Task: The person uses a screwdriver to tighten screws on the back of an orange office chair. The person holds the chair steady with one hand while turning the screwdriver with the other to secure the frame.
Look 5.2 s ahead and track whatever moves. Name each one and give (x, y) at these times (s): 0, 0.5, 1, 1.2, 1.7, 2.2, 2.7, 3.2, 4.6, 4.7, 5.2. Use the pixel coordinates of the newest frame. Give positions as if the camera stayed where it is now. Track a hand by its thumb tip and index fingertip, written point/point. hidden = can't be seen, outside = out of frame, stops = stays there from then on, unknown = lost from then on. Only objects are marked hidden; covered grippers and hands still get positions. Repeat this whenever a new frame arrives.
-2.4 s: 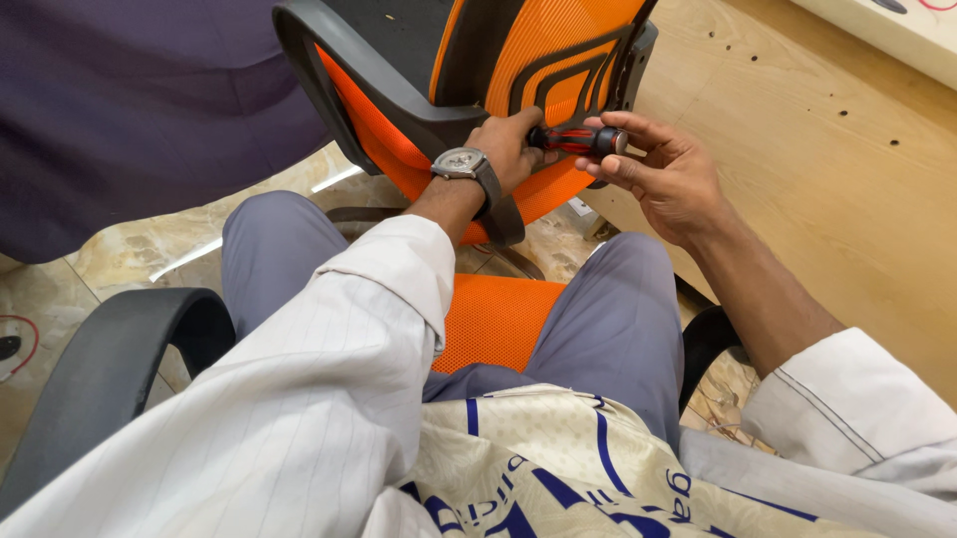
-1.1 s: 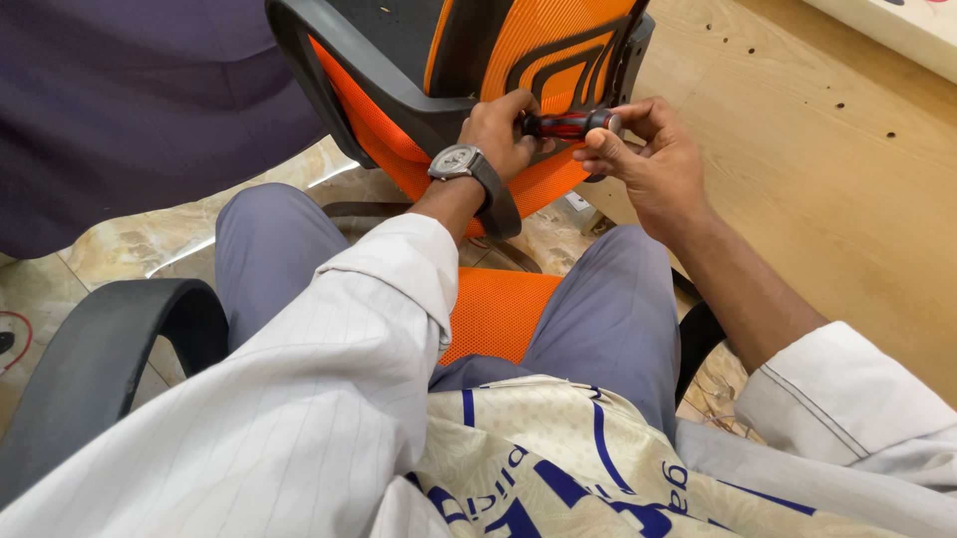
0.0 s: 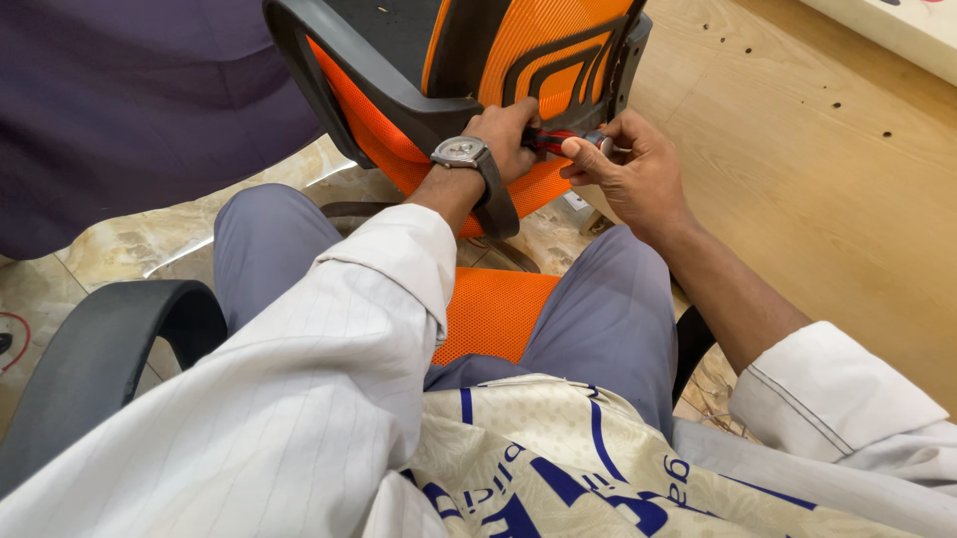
red and black screwdriver: (559, 142) (561, 134) (564, 131) (563, 138) (567, 139) (572, 131) (574, 120) (571, 128) (565, 152) (569, 151) (569, 143)
left hand: (536, 156)/(534, 125) (544, 153)/(529, 117) (549, 154)/(535, 120) (538, 150)/(538, 121) (543, 155)/(544, 128) (550, 151)/(544, 122) (568, 158)/(552, 115) (564, 142)/(543, 122) (535, 159)/(547, 134) stops
right hand: (571, 142)/(588, 140) (587, 130)/(610, 131) (593, 132)/(601, 117) (584, 141)/(590, 121) (588, 151)/(590, 138) (601, 128)/(592, 126) (603, 130)/(607, 112) (598, 134)/(597, 107) (573, 158)/(577, 135) (575, 174)/(576, 135) (585, 163)/(583, 123)

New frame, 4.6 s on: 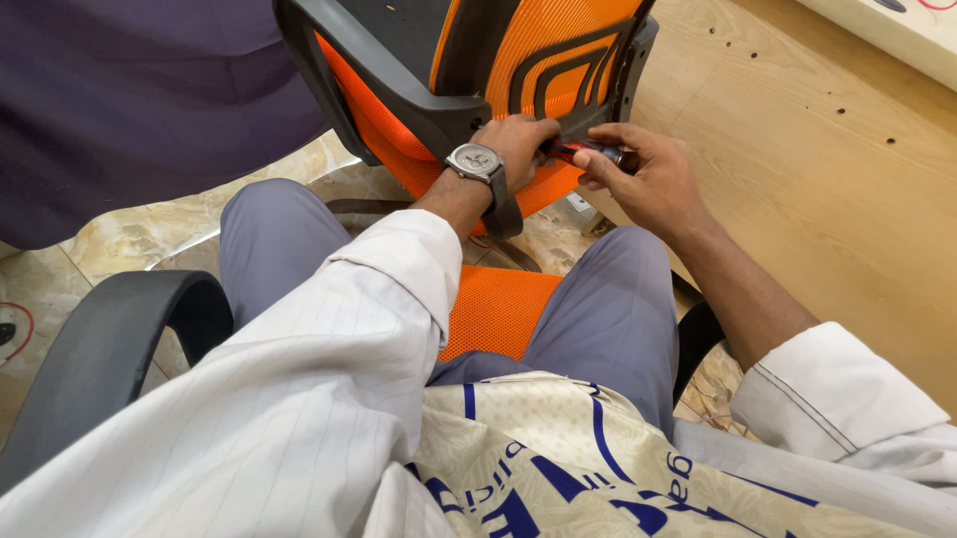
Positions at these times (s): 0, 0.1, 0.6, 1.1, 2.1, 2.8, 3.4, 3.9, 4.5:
left hand: (542, 158)/(555, 133) (547, 153)/(557, 129) (544, 151)/(550, 133) (546, 172)/(553, 151) (547, 160)/(553, 144) (557, 164)/(560, 144) (555, 161)/(557, 132) (563, 162)/(554, 143) (555, 158)/(560, 126)
right hand: (581, 157)/(586, 134) (583, 173)/(586, 134) (593, 162)/(592, 122) (569, 184)/(574, 153) (594, 139)/(584, 141) (606, 158)/(604, 134) (604, 160)/(608, 122) (592, 161)/(594, 125) (613, 151)/(610, 120)

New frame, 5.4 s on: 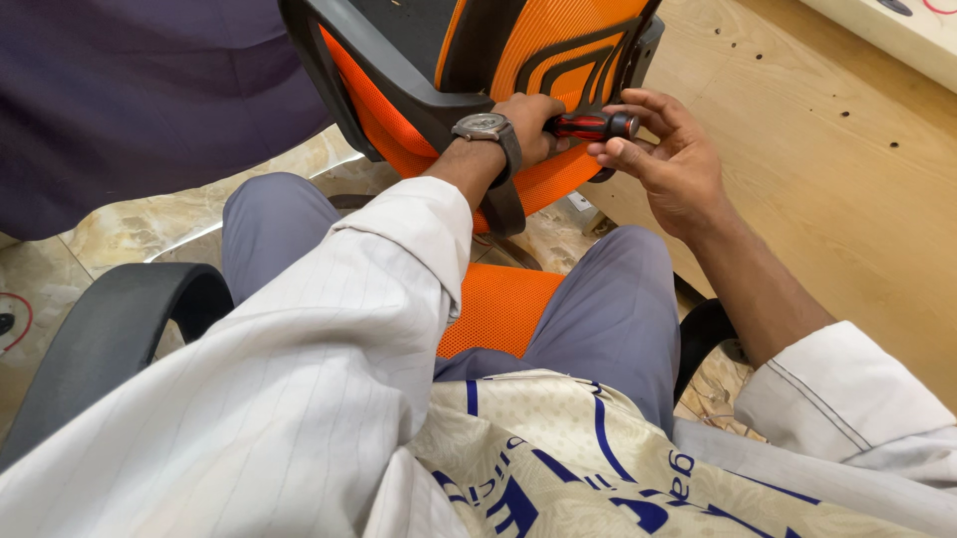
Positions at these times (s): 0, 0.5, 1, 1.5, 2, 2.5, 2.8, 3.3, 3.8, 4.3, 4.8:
red and black screwdriver: (586, 127) (584, 134) (581, 127) (581, 119) (583, 127) (575, 151) (582, 141) stops
left hand: (565, 144)/(562, 125) (567, 149)/(565, 135) (550, 140)/(552, 115) (555, 136)/(545, 104) (568, 147)/(559, 123) (557, 159)/(556, 136) (555, 158)/(554, 125) (559, 165)/(552, 133) (559, 150)/(552, 130) (548, 149)/(551, 131) (552, 155)/(555, 136)
right hand: (620, 145)/(628, 106) (605, 148)/(616, 106) (595, 143)/(611, 118) (604, 149)/(616, 98) (606, 138)/(614, 100) (592, 156)/(601, 122) (600, 166)/(597, 125) (605, 171)/(603, 127) (605, 163)/(610, 113) (606, 153)/(607, 116) (610, 162)/(616, 117)

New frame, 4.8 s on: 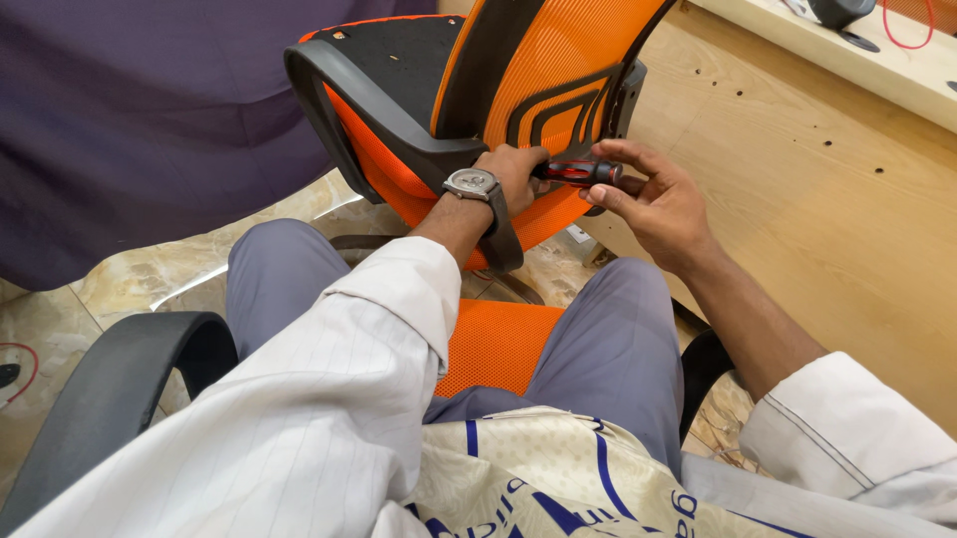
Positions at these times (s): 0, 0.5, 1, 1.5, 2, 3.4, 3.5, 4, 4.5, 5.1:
left hand: (546, 184)/(548, 165) (547, 180)/(550, 157) (536, 169)/(527, 160) (546, 178)/(537, 158) (554, 171)/(547, 153) (556, 188)/(549, 164) (558, 192)/(544, 166) (553, 191)/(549, 165) (547, 184)/(545, 166) (553, 190)/(544, 174)
right hand: (601, 191)/(604, 148) (594, 190)/(592, 150) (592, 183)/(597, 141) (587, 181)/(593, 144) (590, 146)/(594, 128) (580, 180)/(571, 156) (577, 179)/(573, 155) (567, 183)/(567, 160) (574, 184)/(578, 151) (568, 186)/(569, 164)

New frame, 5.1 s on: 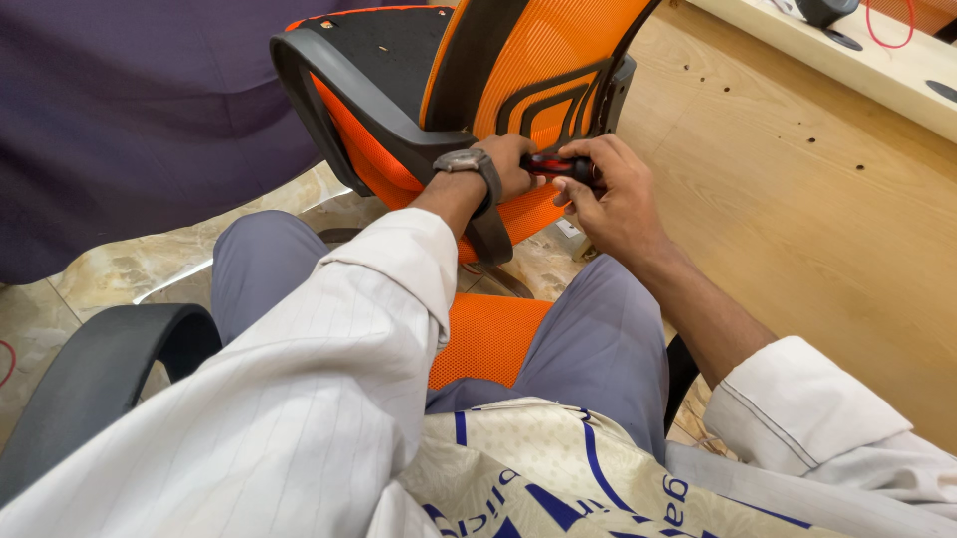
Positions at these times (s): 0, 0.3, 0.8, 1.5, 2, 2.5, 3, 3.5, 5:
left hand: (544, 183)/(535, 167) (522, 182)/(526, 162) (539, 181)/(527, 161) (545, 176)/(537, 151) (545, 180)/(546, 156) (545, 179)/(539, 151) stops
right hand: (560, 179)/(561, 157) (549, 179)/(555, 168) (565, 158)/(563, 167) (578, 175)/(580, 139) (587, 169)/(587, 140) (593, 154)/(588, 137) (592, 144)/(583, 140) (585, 149)/(577, 152) (596, 155)/(592, 148)

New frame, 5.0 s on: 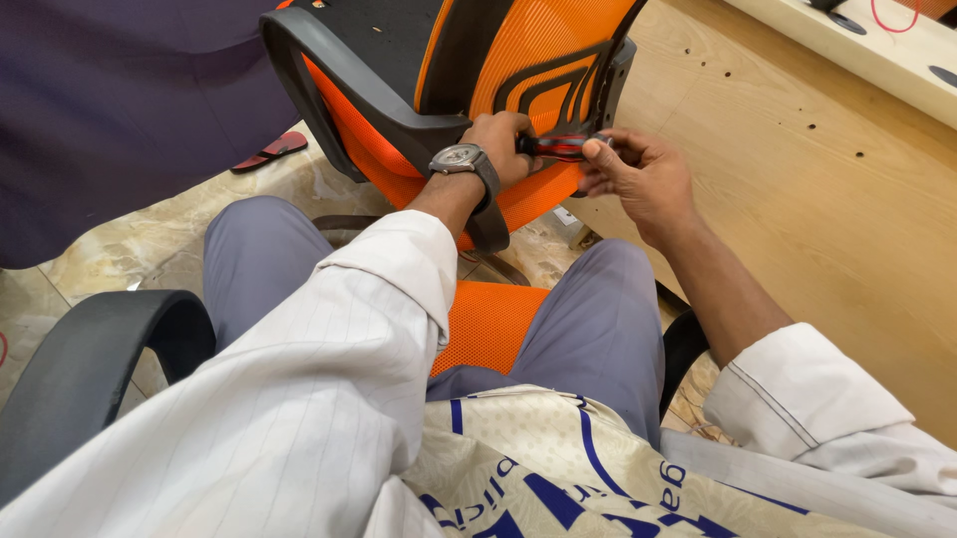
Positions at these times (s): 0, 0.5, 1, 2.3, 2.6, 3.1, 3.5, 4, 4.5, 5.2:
red and black screwdriver: (562, 146) (562, 150) (561, 151) (560, 150) (560, 145) (556, 164) (556, 165) (557, 157) (558, 145) (557, 156)
left hand: (539, 166)/(530, 137) (539, 169)/(531, 136) (539, 171)/(528, 137) (539, 170)/(535, 146) (544, 164)/(536, 139) (536, 182)/(537, 163) (529, 175)/(523, 147) (536, 171)/(517, 152) stops
right hand: (592, 147)/(588, 139) (593, 161)/(590, 135) (586, 163)/(585, 131) (575, 162)/(578, 145) (587, 167)/(593, 116) (576, 173)/(584, 136) (581, 156)/(574, 155) (581, 156)/(574, 149) (584, 153)/(583, 142) (581, 151)/(574, 145)

